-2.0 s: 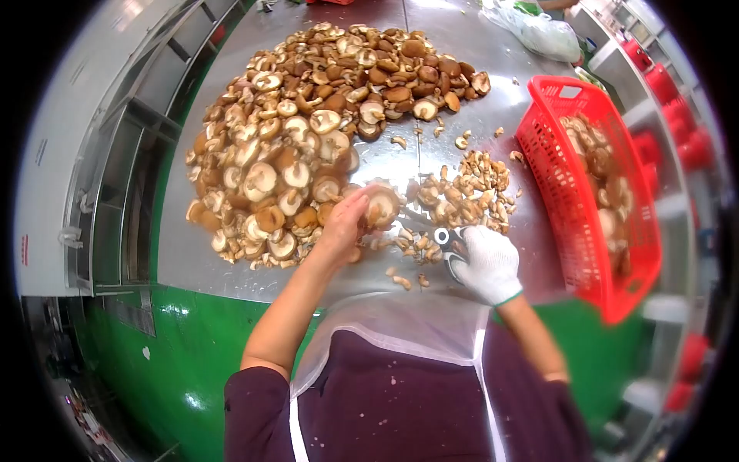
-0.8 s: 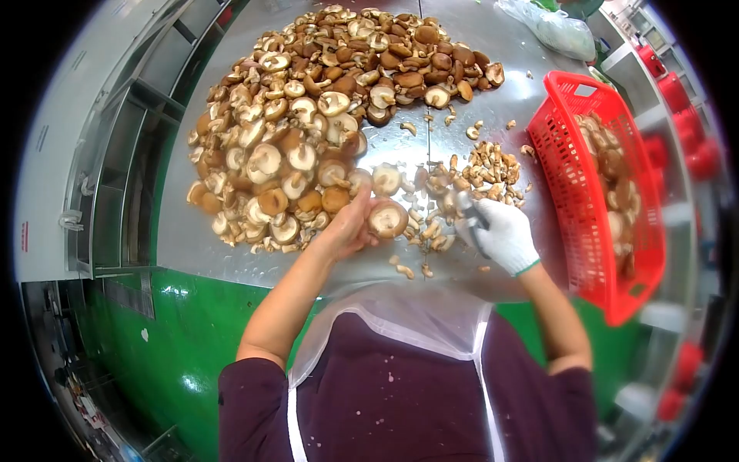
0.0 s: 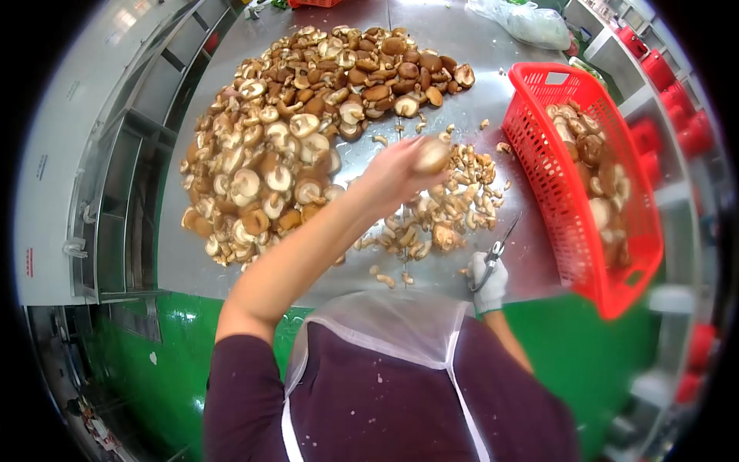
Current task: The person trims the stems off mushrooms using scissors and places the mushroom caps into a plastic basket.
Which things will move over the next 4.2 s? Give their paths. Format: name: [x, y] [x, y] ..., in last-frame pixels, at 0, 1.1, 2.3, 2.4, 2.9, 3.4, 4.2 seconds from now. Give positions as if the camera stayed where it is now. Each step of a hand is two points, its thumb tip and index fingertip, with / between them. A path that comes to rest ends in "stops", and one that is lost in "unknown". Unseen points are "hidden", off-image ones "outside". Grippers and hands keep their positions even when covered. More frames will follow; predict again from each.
scissors with black and white handles: [497, 249] [491, 247] [419, 246] [417, 245] [492, 247] [492, 253] [478, 257]
medium brown mushroom: hidden [370, 216] [381, 227] [379, 226] [373, 189] [610, 123] hidden
left hand: [423, 137]/[438, 141] [368, 215]/[357, 206] [380, 232]/[387, 228] [375, 228]/[381, 226] [378, 185]/[379, 200] [613, 162]/[610, 145] [347, 255]/[335, 244]
right hand: [475, 257]/[476, 260] [472, 254]/[473, 254] [430, 261]/[443, 260] [427, 263]/[440, 263] [473, 257]/[475, 259] [473, 256]/[475, 255] [464, 258]/[469, 257]

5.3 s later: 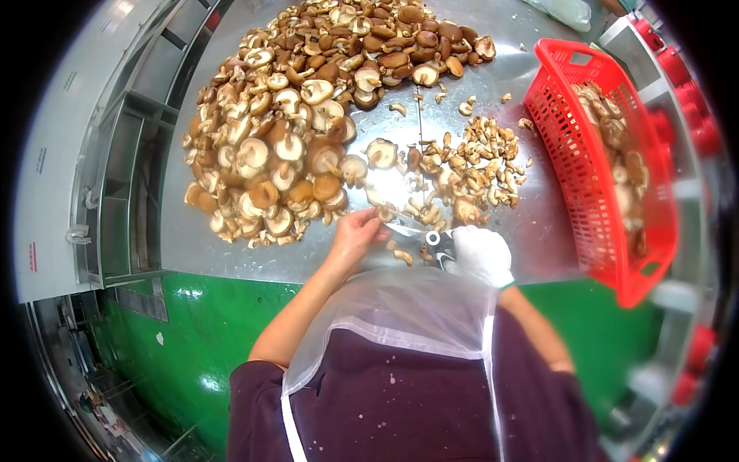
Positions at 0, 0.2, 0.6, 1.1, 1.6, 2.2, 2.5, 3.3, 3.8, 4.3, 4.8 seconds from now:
scissors with black and white handles: [433, 238] [432, 238] [429, 237] [432, 240] [493, 241] [470, 242] [448, 220] [439, 213] [494, 221] [498, 242] [498, 246]
mushroom with a pale cream underside: [381, 154] [381, 154] [381, 154] [381, 154] [386, 155] [394, 157] [397, 167] [400, 186] [360, 167] [538, 111] hidden
left hand: [378, 217]/[386, 212] [379, 218]/[386, 213] [382, 221]/[388, 220] [383, 219]/[390, 221] [521, 78]/[518, 61] [387, 158]/[382, 157] [396, 178]/[390, 166] [406, 199]/[413, 194] [348, 172]/[365, 182] [535, 121]/[528, 135] [372, 69]/[374, 66]
right hand: [451, 255]/[461, 245] [449, 256]/[460, 248] [446, 253]/[459, 248] [439, 254]/[455, 254] [479, 253]/[483, 255] [462, 251]/[472, 247] [451, 240]/[462, 234] [450, 233]/[463, 234] [481, 237]/[488, 239] [488, 244]/[495, 248] [486, 245]/[489, 248]

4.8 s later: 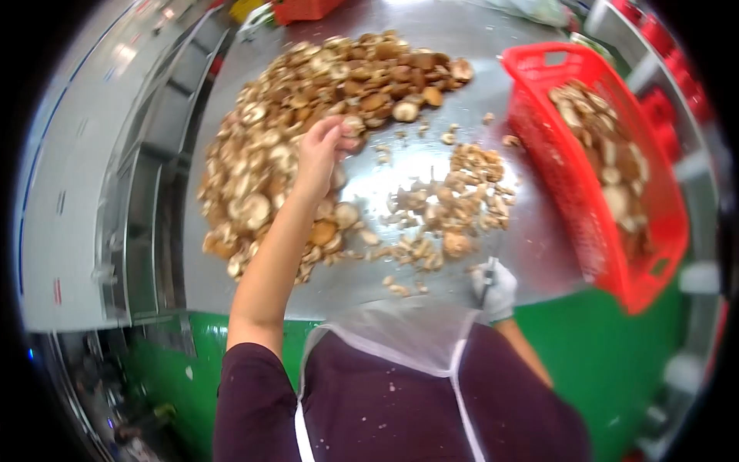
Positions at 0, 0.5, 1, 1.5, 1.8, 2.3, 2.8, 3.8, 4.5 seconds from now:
scissors with black and white handles: [488, 271] [490, 266] [412, 252] [411, 252] [415, 250] [423, 262] [485, 265] [466, 272] [423, 254]
brown mushroom with a tan underside: hidden hidden [361, 204] [365, 224] [371, 229] [368, 228] [367, 207] hidden hidden
small round pale mushroom: [344, 215] [344, 215] [344, 215] [344, 215] [344, 215] [344, 215] [344, 215] [389, 194] [387, 228]
left hand: [338, 126]/[342, 120] [336, 203]/[327, 201] [357, 210]/[355, 210] [369, 232]/[358, 207] [373, 242]/[374, 215] [365, 235]/[371, 216] [367, 189]/[382, 200] [393, 197]/[386, 183] [384, 238]/[392, 229]
right hand: [477, 272]/[479, 274] [476, 271]/[479, 269] [418, 269]/[433, 261] [419, 268]/[437, 266] [426, 266]/[441, 260] [413, 272]/[422, 274] [469, 275]/[474, 275] [460, 276]/[466, 271] [433, 272]/[445, 269]

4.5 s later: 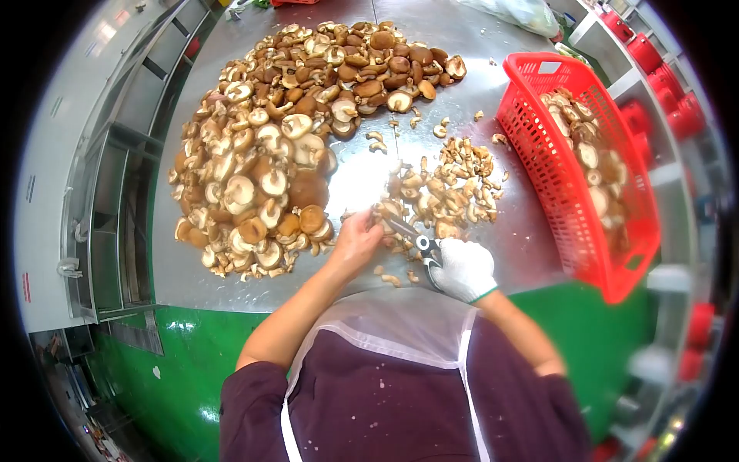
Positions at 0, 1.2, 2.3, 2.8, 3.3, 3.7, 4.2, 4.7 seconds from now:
scissors with black and white handles: [423, 243] [486, 262] [488, 260] [488, 258] [425, 246] [428, 238] [422, 237] [422, 229]
small round pale mushroom: [387, 215] [432, 190] hidden hidden hidden hidden hidden hidden
very large flat mushroom: [307, 188] [307, 188] hidden hidden [373, 207] [389, 216] [379, 220] [385, 219]
left hand: [384, 225]/[392, 217] [441, 167]/[448, 177] [328, 193]/[306, 163] [303, 197]/[293, 177] [355, 202]/[356, 184] [380, 221]/[380, 198] [373, 223]/[374, 200] [382, 225]/[382, 204]
right hand: [433, 261]/[444, 258] [479, 266]/[481, 268] [474, 266]/[476, 263] [473, 264]/[474, 262] [432, 267]/[445, 258] [435, 255]/[446, 251] [432, 255]/[447, 251] [432, 247]/[447, 240]

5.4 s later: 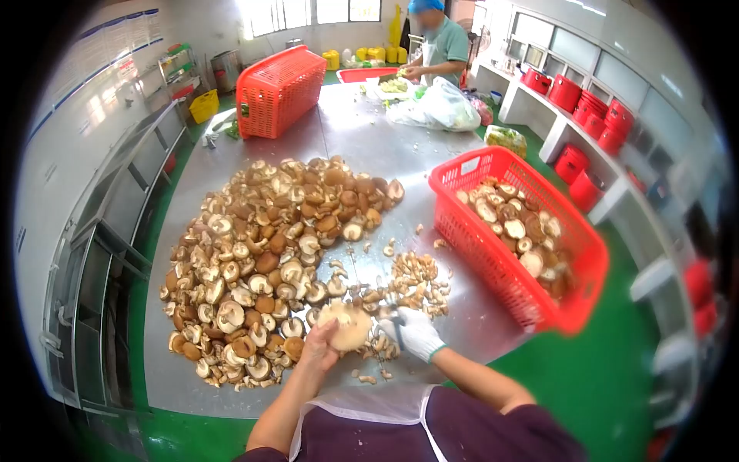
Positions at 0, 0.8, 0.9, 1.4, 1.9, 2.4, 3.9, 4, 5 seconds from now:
scissors with black and white handles: [389, 315] [451, 335] [451, 335] [451, 339] [451, 330] [448, 331] [391, 336] [390, 338] [440, 344]
very large flat mushroom: [344, 327] [356, 310] [382, 293] [508, 220] stops
small brown mushroom: hidden hidden hidden hidden hidden [303, 307] [358, 315] [358, 316] hidden
left hand: [336, 319]/[340, 311] [361, 286]/[378, 298] [383, 266]/[399, 266] [338, 288]/[338, 263] [301, 293]/[296, 288] [306, 306]/[304, 297] [354, 327]/[364, 306] [354, 327]/[364, 308] [447, 244]/[439, 233]
right hand: [382, 323]/[393, 322] [438, 344]/[443, 345] [438, 346]/[441, 347] [439, 347]/[442, 346] [436, 343]/[437, 344] [435, 342]/[436, 345] [402, 351]/[412, 346] [402, 351]/[412, 346] [430, 350]/[434, 349]

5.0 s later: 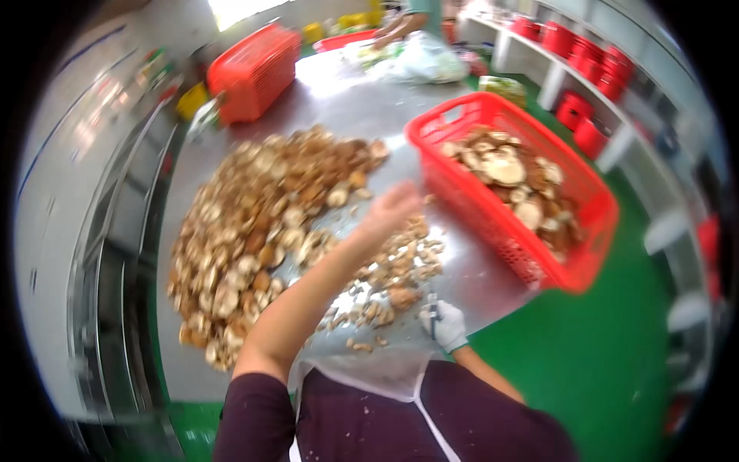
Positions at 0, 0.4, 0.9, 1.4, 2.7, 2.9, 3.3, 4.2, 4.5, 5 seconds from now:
scissors with black and white handles: [433, 307] [432, 302] [430, 303] [425, 303] [379, 303] [402, 297] [434, 298] [433, 301] [432, 304] [381, 294]
round golden-brown mushroom: hidden hidden [312, 243] [311, 252] [341, 291] [339, 293] [326, 283] hidden hidden hidden
mushroom with a white underside: hidden hidden hidden hidden [298, 271] [298, 271] [298, 271] [298, 271] [303, 260] [332, 274]
left hand: [416, 199]/[413, 188] [301, 240]/[302, 239] [312, 249]/[312, 232] [317, 256]/[311, 248] [333, 300]/[347, 278] [331, 293]/[342, 280] [337, 283]/[336, 295] [298, 274]/[288, 264] [313, 266]/[297, 261] [337, 280]/[322, 255]
right hand: [422, 314]/[427, 312] [421, 312]/[425, 310] [419, 313]/[425, 310] [418, 314]/[424, 310] [390, 316]/[403, 316] [392, 312]/[404, 314] [421, 312]/[425, 314] [420, 313]/[424, 311] [420, 314]/[425, 312] [389, 305]/[394, 294]

